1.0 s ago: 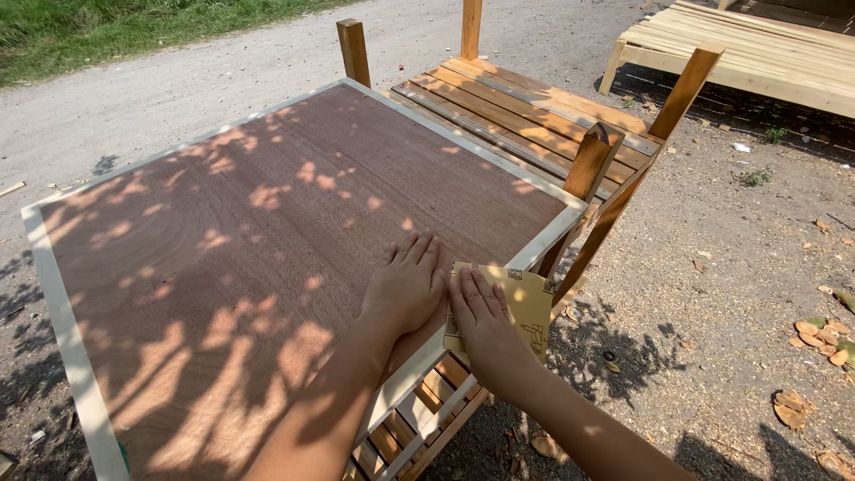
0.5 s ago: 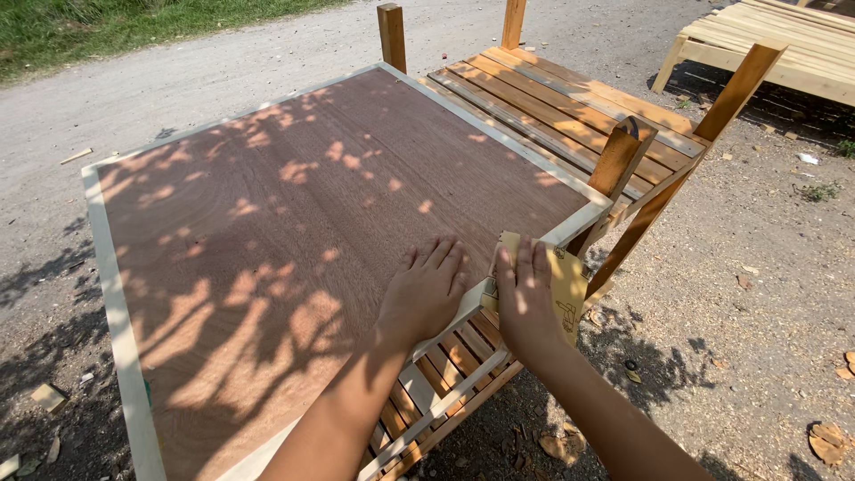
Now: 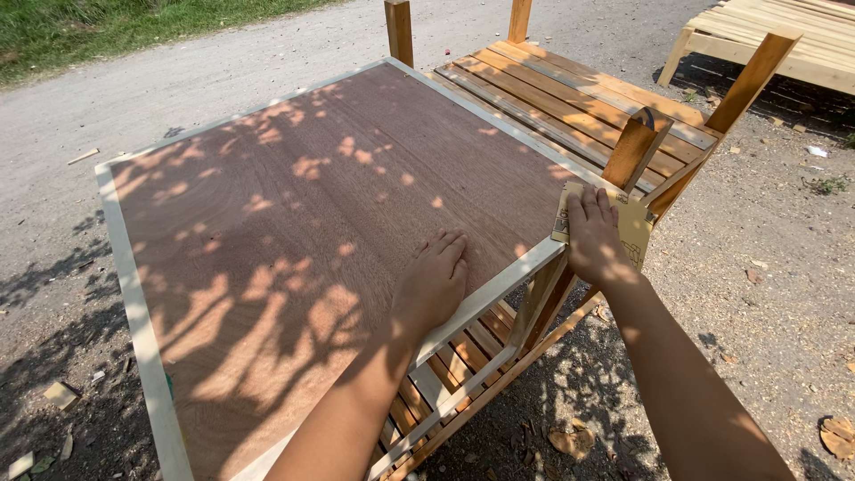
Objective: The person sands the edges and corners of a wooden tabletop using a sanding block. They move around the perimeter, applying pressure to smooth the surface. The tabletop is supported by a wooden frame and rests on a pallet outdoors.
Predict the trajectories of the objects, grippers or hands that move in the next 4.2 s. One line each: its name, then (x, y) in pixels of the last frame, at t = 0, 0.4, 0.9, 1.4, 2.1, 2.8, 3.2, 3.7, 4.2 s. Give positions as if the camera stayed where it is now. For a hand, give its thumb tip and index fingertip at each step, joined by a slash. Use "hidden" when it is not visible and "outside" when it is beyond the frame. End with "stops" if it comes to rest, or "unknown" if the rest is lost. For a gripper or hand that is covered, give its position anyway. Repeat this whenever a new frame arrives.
yellow sandpaper sheet: (604, 226) (535, 277) (516, 307) (593, 240) (597, 244) (520, 297) (590, 237) (596, 238) (549, 264)
left hand: (462, 258)/(462, 235) (468, 259)/(464, 235) (474, 253)/(468, 227) (471, 253)/(467, 225) (475, 254)/(470, 223) (471, 243)/(468, 221) (462, 233)/(466, 217) (457, 245)/(460, 228) (444, 268)/(444, 235)
right hand: (578, 236)/(569, 192) (503, 292)/(496, 247) (483, 319)/(485, 273) (569, 256)/(567, 205) (580, 253)/(570, 210) (485, 305)/(485, 258) (565, 240)/(566, 198) (549, 247)/(561, 195) (520, 271)/(509, 229)

